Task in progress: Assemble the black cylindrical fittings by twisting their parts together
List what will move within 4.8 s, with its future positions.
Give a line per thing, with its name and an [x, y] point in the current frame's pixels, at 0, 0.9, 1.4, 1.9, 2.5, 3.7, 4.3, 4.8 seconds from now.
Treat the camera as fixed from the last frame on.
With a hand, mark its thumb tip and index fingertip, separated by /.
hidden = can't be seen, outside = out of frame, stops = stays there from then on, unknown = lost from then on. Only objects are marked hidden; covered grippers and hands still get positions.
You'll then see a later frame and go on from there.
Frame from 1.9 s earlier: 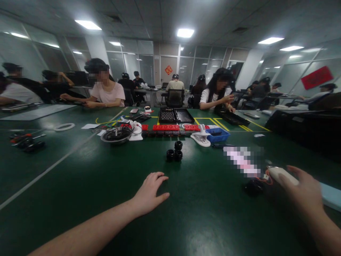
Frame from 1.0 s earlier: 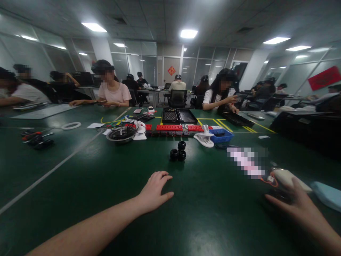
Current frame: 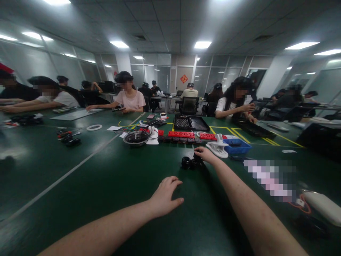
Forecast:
black threaded fitting body: [198, 154] [184, 210] [174, 201] [178, 198] stops
black fitting ring nut: [198, 153] [189, 208] [182, 202] [186, 199] [187, 197] [185, 201] [186, 198] [187, 198]
left hand: [184, 200]/[183, 183] [188, 231]/[190, 196] [178, 222]/[182, 198] [184, 213]/[178, 195] [181, 209]/[183, 196] [183, 211]/[185, 193] [182, 210]/[184, 195] [183, 211]/[184, 196]
right hand: [195, 152]/[194, 151] [190, 218]/[179, 203] [179, 209]/[176, 197] [182, 205]/[182, 186] [182, 199]/[188, 181] [189, 208]/[180, 188] [182, 202]/[184, 184] [184, 201]/[186, 181]

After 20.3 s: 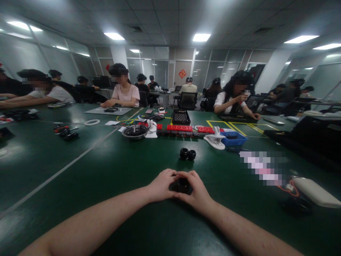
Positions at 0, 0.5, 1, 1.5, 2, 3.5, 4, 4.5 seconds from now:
black fitting ring nut: [185, 185] [190, 176] [194, 172] [197, 179] hidden [193, 181] stops
left hand: [179, 197]/[183, 179] [182, 198]/[182, 183] [181, 197]/[182, 183] [182, 197]/[182, 183] [180, 194]/[183, 177] [178, 183]/[181, 172] unknown
right hand: [177, 194]/[177, 174] [191, 174]/[187, 166] [189, 171]/[194, 167] [195, 183]/[192, 166] [182, 193]/[177, 177] unknown

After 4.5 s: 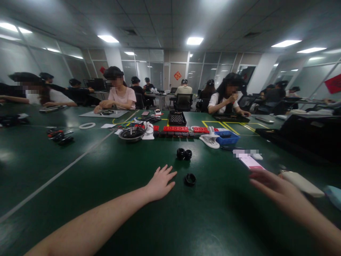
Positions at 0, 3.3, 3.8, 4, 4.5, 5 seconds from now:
black cylindrical fitting: [181, 154] [181, 154] [180, 153] [180, 154] [168, 164] [182, 193]

